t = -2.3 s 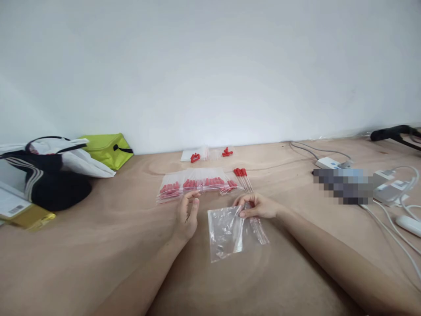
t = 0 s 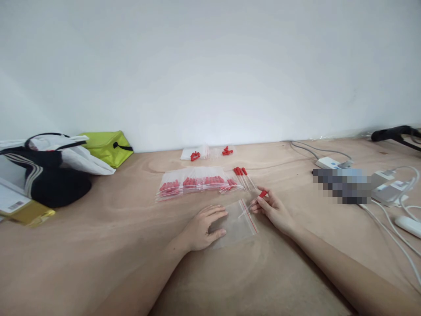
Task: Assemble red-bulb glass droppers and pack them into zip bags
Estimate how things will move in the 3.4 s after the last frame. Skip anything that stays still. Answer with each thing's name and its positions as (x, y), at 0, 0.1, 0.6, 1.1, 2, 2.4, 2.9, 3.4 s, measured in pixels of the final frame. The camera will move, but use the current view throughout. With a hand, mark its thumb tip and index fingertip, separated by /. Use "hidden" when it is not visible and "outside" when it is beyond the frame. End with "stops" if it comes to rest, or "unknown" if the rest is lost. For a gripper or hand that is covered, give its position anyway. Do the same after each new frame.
clear zip bag: (233, 224) (233, 223) (232, 220) (235, 218) (238, 217) stops
red-bulb glass dropper: (255, 202) (251, 205) (243, 213) (241, 212) (237, 216) stops
red-bulb glass dropper: (249, 178) (249, 178) (249, 178) (249, 178) (248, 176) (269, 187) (268, 190) (263, 194)
right hand: (259, 197)/(257, 188) (258, 198)/(253, 194) (251, 216)/(247, 211) (248, 217)/(242, 213) (247, 175)/(249, 169) (267, 185)/(276, 173) (266, 187)/(274, 179) (262, 189)/(267, 188)

